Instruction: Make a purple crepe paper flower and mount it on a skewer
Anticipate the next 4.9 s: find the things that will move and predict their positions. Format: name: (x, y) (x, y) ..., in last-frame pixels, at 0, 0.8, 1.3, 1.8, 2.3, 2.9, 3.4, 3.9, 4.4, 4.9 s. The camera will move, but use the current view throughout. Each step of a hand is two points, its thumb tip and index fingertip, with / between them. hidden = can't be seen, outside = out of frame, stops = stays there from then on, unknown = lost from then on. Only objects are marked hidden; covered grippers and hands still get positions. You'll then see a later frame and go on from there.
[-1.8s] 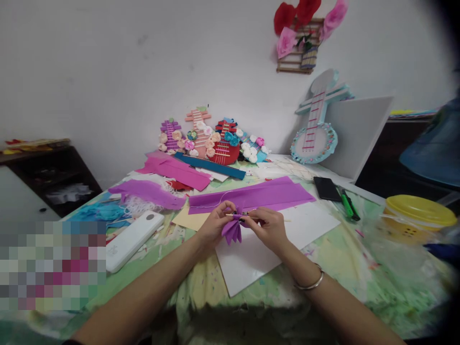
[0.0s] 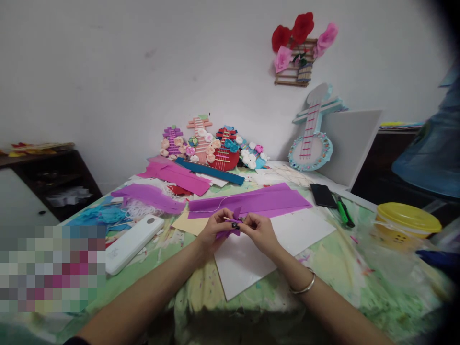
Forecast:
purple crepe paper flower: (234, 227) (233, 226) (233, 226) (232, 226) (232, 227) (232, 226) (232, 226) (231, 224) (225, 223) (238, 236)
wooden skewer: (252, 224) (252, 224) (252, 224) (251, 224) (250, 225) (251, 224) (251, 224) (251, 223) (264, 212) (261, 222)
left hand: (238, 226)/(231, 220) (238, 227)/(231, 220) (237, 227)/(231, 221) (238, 228)/(231, 222) (237, 227)/(229, 221) (235, 225)/(229, 220) (235, 225)/(229, 220) (234, 224)/(227, 217) (230, 221)/(224, 215) (243, 237)/(240, 229)
right hand: (238, 223)/(248, 231) (238, 223)/(249, 231) (237, 224)/(250, 231) (238, 224)/(250, 230) (239, 224)/(248, 230) (240, 223)/(247, 229) (239, 223)/(247, 228) (240, 222)/(245, 227) (253, 216)/(254, 215) (247, 222)/(247, 220)

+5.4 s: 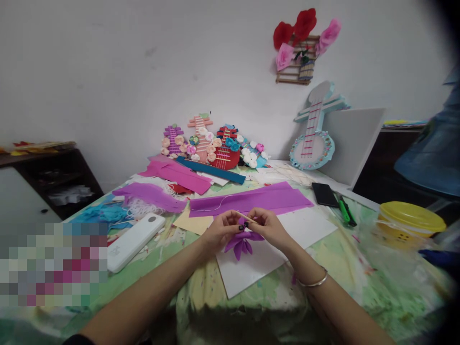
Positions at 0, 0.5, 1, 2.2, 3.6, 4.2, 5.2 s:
purple crepe paper flower: (241, 240) (244, 235) (249, 238) (243, 226) (242, 239) (240, 237) (237, 240)
left hand: (246, 228)/(243, 220) (245, 226)/(238, 225) (247, 229)/(244, 220) (241, 218)/(241, 218) (244, 223)/(245, 222) stops
right hand: (245, 223)/(249, 223) (246, 223)/(248, 218) (245, 221)/(247, 218) (246, 225)/(246, 227) (244, 229)/(242, 226) (249, 217)/(242, 221) (248, 219)/(239, 216)

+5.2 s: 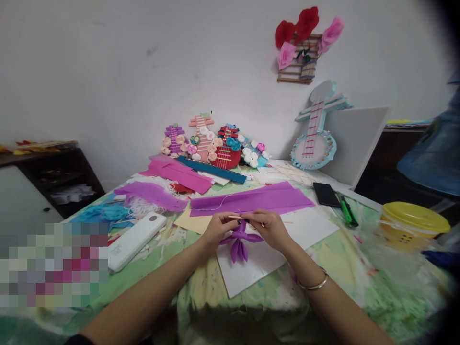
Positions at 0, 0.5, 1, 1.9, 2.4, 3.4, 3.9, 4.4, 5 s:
wooden skewer: (259, 220) (260, 220) (261, 221) (261, 220) (260, 222) (259, 219) (262, 216) (265, 213) (266, 212)
left hand: (243, 223)/(245, 220) (243, 220)/(245, 218) (244, 220)/(245, 219) (244, 222)/(243, 219) (245, 224)/(246, 221) (241, 222)/(245, 219) (240, 220)/(243, 218) (238, 215)/(241, 219) (240, 226)/(245, 224)
right hand: (249, 219)/(240, 215) (246, 219)/(244, 216) (247, 219)/(248, 222) (249, 217)/(249, 221) (246, 219)/(252, 228) (246, 219)/(250, 223) (247, 218)/(252, 222) (246, 219)/(251, 221) (245, 222)/(247, 223)

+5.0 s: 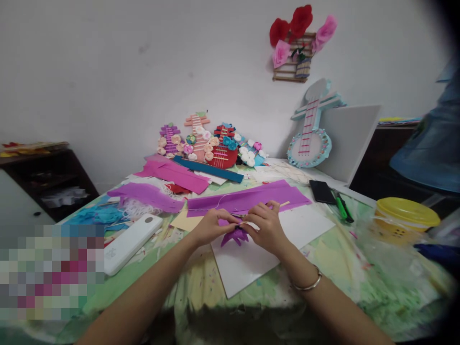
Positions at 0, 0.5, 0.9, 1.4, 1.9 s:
wooden skewer: (263, 211) (248, 198) (248, 197) (251, 194) (252, 193)
left hand: (238, 226)/(243, 223) (234, 215)/(237, 214) (237, 215)/(238, 214) stops

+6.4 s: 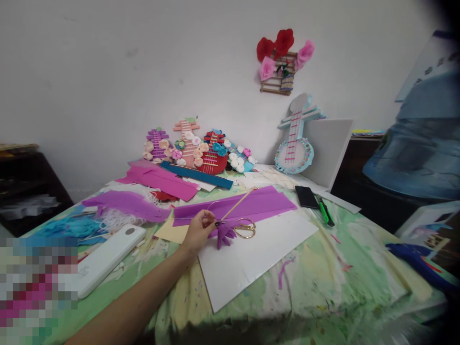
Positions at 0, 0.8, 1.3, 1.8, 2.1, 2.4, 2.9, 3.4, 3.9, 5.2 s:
purple crepe paper flower: (224, 233) (225, 231) (225, 232) (224, 232) (225, 233) (226, 232) (226, 232) (226, 227) (227, 230) (220, 220)
wooden skewer: (237, 204) (237, 204) (235, 204) (234, 203) (236, 204) (236, 205) (237, 205) (238, 201) (241, 207) (265, 201)
yellow lidded cup: hidden hidden hidden (365, 300) (375, 227) (364, 221) stops
left hand: (223, 222)/(214, 219) (222, 222)/(215, 220) (223, 222)/(214, 220) (223, 222)/(214, 219) (224, 222)/(216, 221) (224, 222)/(215, 221) (224, 222)/(216, 220) (223, 223)/(214, 220) (226, 229)/(215, 226) (214, 217)/(210, 212)

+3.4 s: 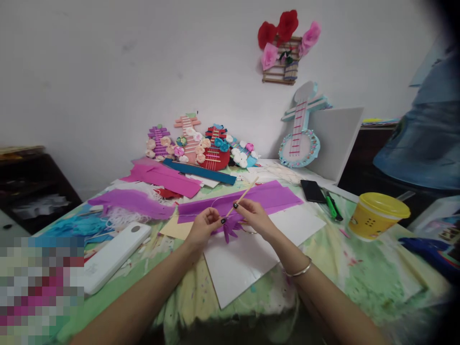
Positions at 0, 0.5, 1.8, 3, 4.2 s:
purple crepe paper flower: (231, 224) (231, 227) (225, 217) (228, 241) (237, 234)
wooden skewer: (241, 197) (246, 203) (270, 196) (237, 213) (237, 212)
left hand: (227, 220)/(218, 217) (230, 226)/(219, 223) (218, 214)/(214, 209) (234, 228)/(233, 219) (233, 227)/(226, 224)
right hand: (234, 205)/(231, 206) (236, 209)/(234, 211) (266, 197)/(262, 194) (232, 223)/(235, 226) (234, 218)/(238, 222)

